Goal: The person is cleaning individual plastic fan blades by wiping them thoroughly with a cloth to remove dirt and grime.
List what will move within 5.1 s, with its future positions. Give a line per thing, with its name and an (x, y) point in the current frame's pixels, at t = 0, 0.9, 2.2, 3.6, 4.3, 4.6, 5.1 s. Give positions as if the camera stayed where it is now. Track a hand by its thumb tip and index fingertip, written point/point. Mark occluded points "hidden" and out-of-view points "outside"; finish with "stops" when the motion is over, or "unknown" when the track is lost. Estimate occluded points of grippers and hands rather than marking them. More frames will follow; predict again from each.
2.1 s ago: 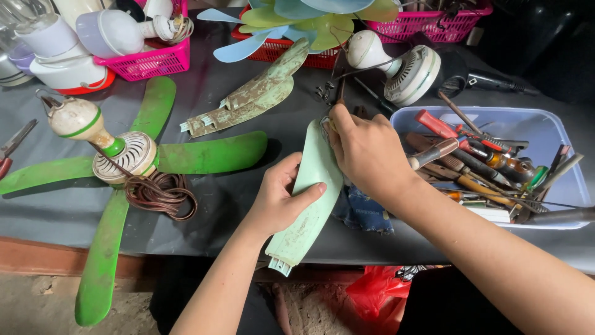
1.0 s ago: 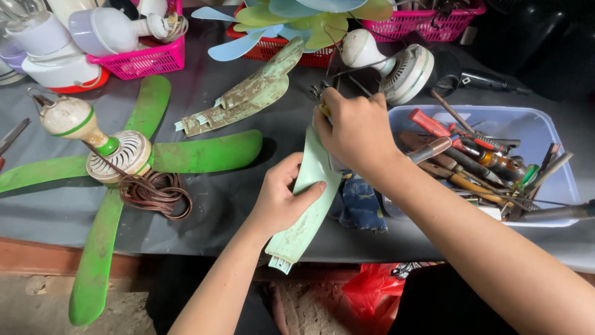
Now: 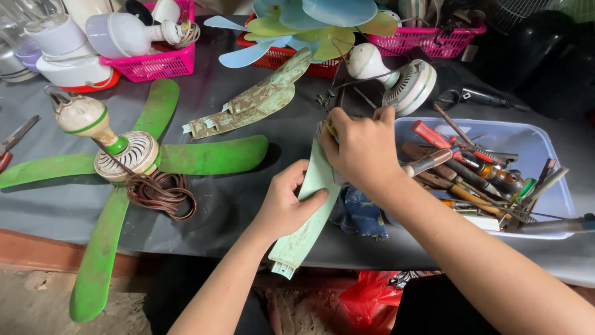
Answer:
pale green plastic fan blade: (311, 202) (309, 203) (305, 200) (304, 191) (301, 192) (315, 205) (307, 199)
blue denim rag: (361, 207) (357, 205) (349, 206) (353, 178) (352, 192) (364, 196) (361, 203)
left hand: (325, 190)/(326, 180) (322, 192)/(326, 180) (316, 189)/(316, 180) (313, 178)/(310, 156) (314, 182)/(307, 140) (330, 202)/(333, 159) (325, 192)/(323, 151)
right hand: (331, 129)/(337, 131) (329, 127)/(336, 128) (327, 134)/(333, 132) (350, 115)/(355, 110) (332, 135)/(334, 132) (337, 129)/(341, 125) (332, 133)/(337, 129)

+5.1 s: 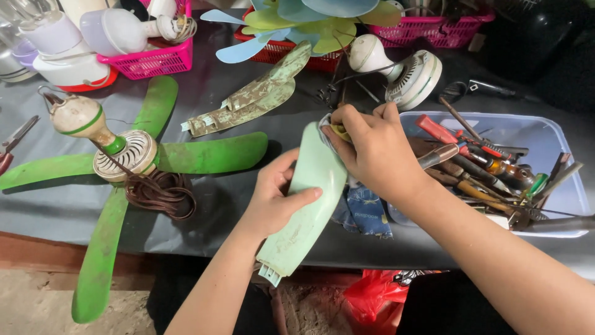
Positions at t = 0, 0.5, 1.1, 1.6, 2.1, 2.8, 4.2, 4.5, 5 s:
pale green plastic fan blade: (307, 199) (301, 201) (316, 207) (310, 193) (325, 165) (307, 137) (310, 165) (308, 161) (295, 144)
blue denim rag: (363, 203) (359, 208) (366, 158) (365, 166) (366, 187) (323, 167) (338, 180) (339, 183) (335, 179)
left hand: (325, 192)/(322, 149) (320, 195)/(318, 150) (329, 206)/(331, 170) (320, 184)/(314, 145) (298, 194)/(342, 162) (233, 162)/(312, 156) (297, 192)/(322, 143) (294, 197)/(325, 142) (260, 159)/(310, 144)
right hand: (331, 130)/(337, 126) (326, 132)/(330, 130) (366, 84)/(379, 87) (379, 118)/(374, 114) (353, 133)/(346, 121) (288, 240)/(271, 181) (325, 145)/(332, 88) (320, 159)/(328, 94) (356, 149)/(333, 97)

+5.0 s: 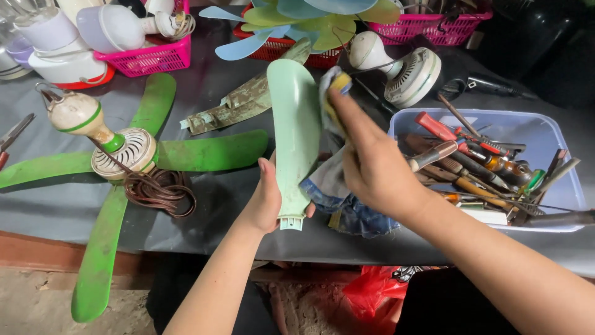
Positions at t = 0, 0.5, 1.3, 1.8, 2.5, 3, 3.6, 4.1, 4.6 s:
pale green plastic fan blade: (296, 142) (295, 149) (336, 134) (338, 106) (318, 140) (314, 141) (330, 111) (332, 118) (319, 152)
blue denim rag: (337, 177) (320, 168) (363, 184) (369, 163) (358, 191) (357, 200) (318, 150) (322, 148) (357, 203)
left hand: (261, 157)/(311, 143) (284, 170)/(315, 145) (344, 197)/(297, 124) (287, 165)/(304, 183) (287, 181)/(312, 182) (287, 177)/(305, 187) (277, 171)/(301, 179) (280, 179)/(294, 190) (298, 176)/(316, 190)
right hand: (357, 147)/(334, 95) (322, 174)/(282, 154) (354, 116)/(344, 110) (407, 75)/(392, 79) (339, 109)/(349, 110) (327, 132)/(329, 126) (295, 192)/(301, 197) (298, 183)/(303, 185) (318, 136)/(322, 135)

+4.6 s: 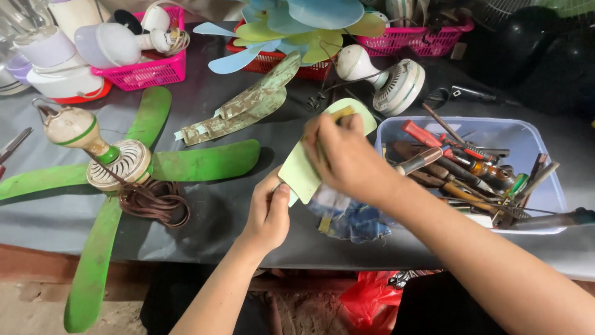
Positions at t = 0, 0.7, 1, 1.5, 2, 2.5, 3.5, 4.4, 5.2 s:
pale green plastic fan blade: (309, 158) (276, 110) (299, 98) (234, 137) (224, 144) (228, 148) (226, 161) (238, 152) (239, 152)
blue denim rag: (346, 207) (355, 174) (348, 196) (343, 182) (313, 188) (306, 181) (304, 179) (321, 194) (321, 194)
left hand: (288, 182)/(306, 195) (243, 171)/(266, 160) (299, 181)/(304, 150) (257, 155)/(281, 184) (253, 157)/(286, 184) (248, 158)/(279, 183) (263, 162)/(292, 182) (264, 160)/(287, 180) (267, 161)/(288, 186)
right hand: (307, 143)/(310, 141) (386, 92)/(378, 86) (331, 130)/(320, 142) (343, 116)/(336, 114) (299, 174)/(289, 156) (306, 164)/(296, 151) (309, 153)/(304, 152) (314, 165)/(312, 162) (314, 162)/(310, 161)

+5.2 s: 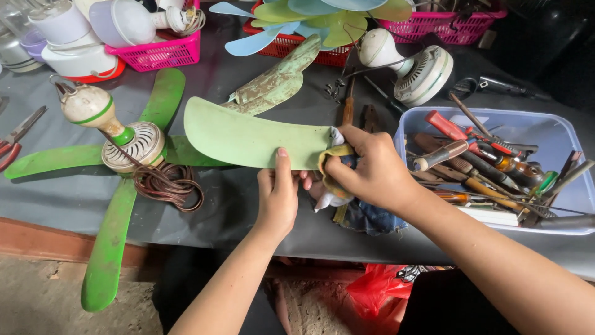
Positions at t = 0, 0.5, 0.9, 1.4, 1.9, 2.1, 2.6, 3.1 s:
blue denim rag: (339, 186) (351, 166) (324, 190) (324, 193) (316, 192) (317, 191) (323, 191) (329, 192)
left hand: (285, 150)/(305, 176) (264, 145)/(284, 160) (267, 153)/(282, 168) (288, 152)/(293, 166) (296, 130)/(305, 148) (286, 143)/(303, 151) (283, 144)/(298, 156) (280, 140)/(311, 156)
right hand: (333, 153)/(329, 151) (366, 113)/(350, 129) (322, 148)/(307, 159) (327, 150)/(310, 139) (324, 147)/(306, 137) (323, 149)/(307, 134) (323, 145)/(304, 148) (335, 154)/(330, 152)

